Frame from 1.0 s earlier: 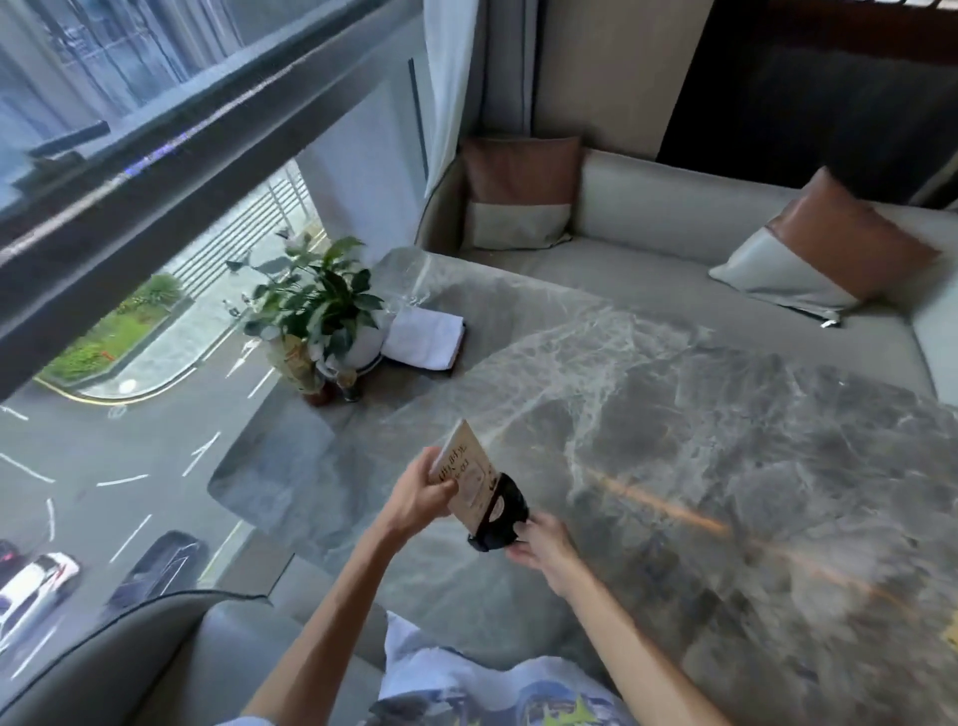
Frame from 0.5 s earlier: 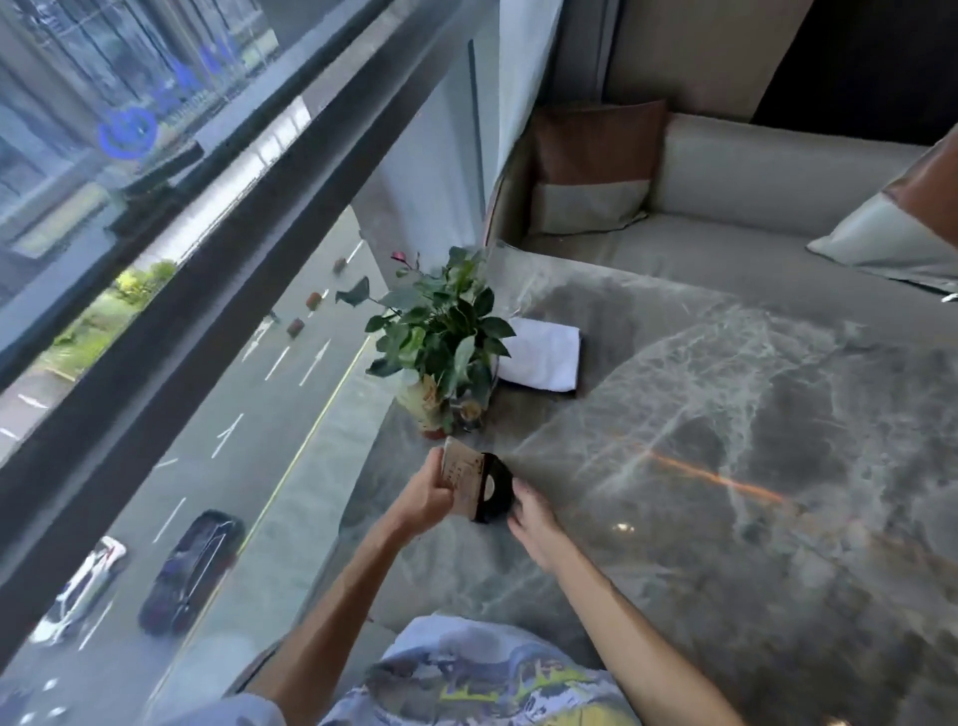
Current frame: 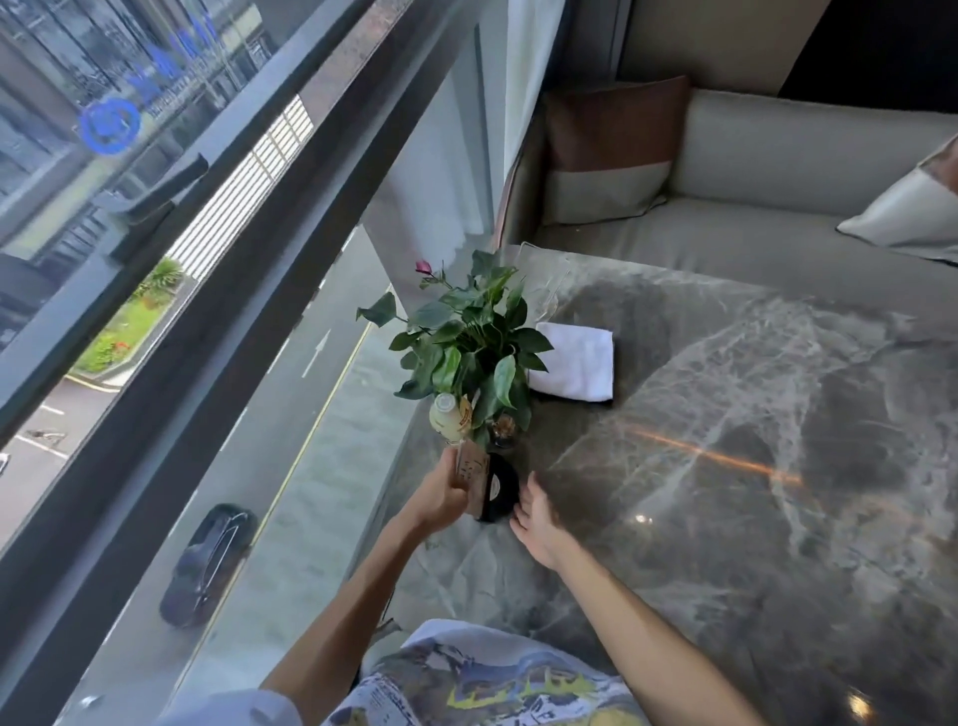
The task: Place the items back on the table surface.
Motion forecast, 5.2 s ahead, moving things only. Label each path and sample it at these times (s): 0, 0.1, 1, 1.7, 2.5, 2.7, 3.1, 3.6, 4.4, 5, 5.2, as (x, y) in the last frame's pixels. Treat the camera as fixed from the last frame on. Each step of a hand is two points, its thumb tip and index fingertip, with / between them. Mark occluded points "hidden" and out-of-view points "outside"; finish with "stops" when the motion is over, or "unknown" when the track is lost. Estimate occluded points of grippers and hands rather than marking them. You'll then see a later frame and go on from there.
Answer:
round gold ashtray: hidden hidden hidden outside outside outside outside outside (832, 633) (642, 574) (589, 529)
left hand: (452, 499)/(466, 461) (453, 494)/(464, 460) (484, 486)/(483, 435) (712, 575)/(698, 522) outside outside outside outside (823, 664)/(813, 632) (626, 588)/(617, 568) (576, 535)/(576, 517)
right hand: (529, 471)/(516, 482) (526, 472)/(518, 481) (507, 522)/(515, 484) (850, 667)/(878, 616) outside outside outside outside (893, 653)/(864, 612) (684, 597)/(654, 566) (616, 543)/(604, 511)

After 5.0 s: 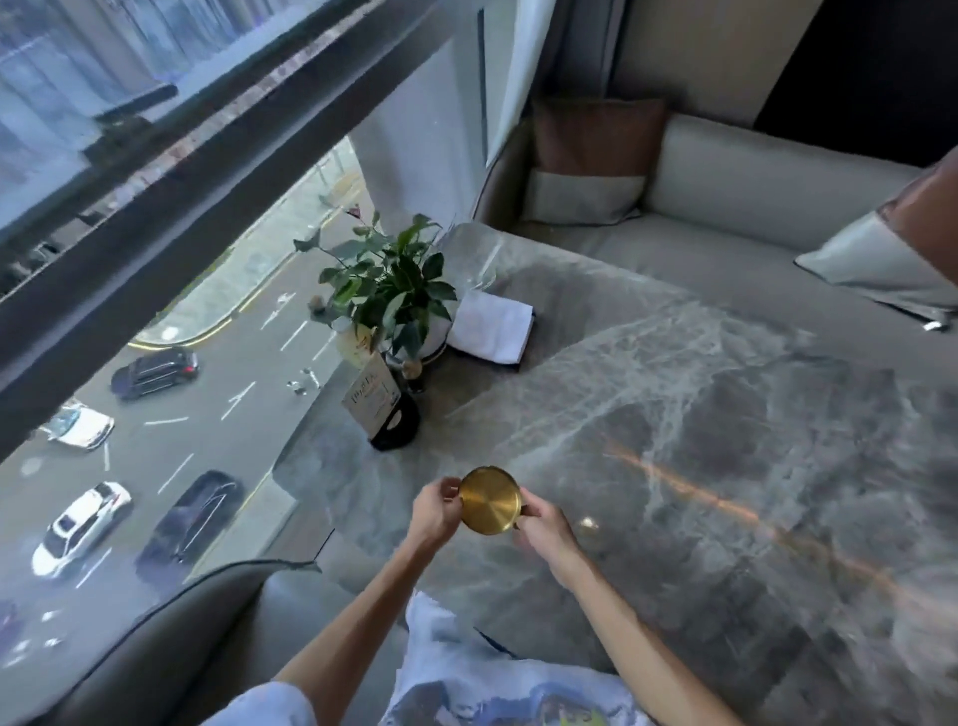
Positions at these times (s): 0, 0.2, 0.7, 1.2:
round gold ashtray: (488, 500) (457, 459) (454, 434) (454, 437)
left hand: (464, 503)/(466, 491) (434, 455)/(445, 445) (451, 436)/(448, 419) (412, 453)/(436, 423)
right hand: (513, 519)/(494, 489) (471, 470)/(472, 445) (458, 438)/(462, 425) (451, 485)/(463, 448)

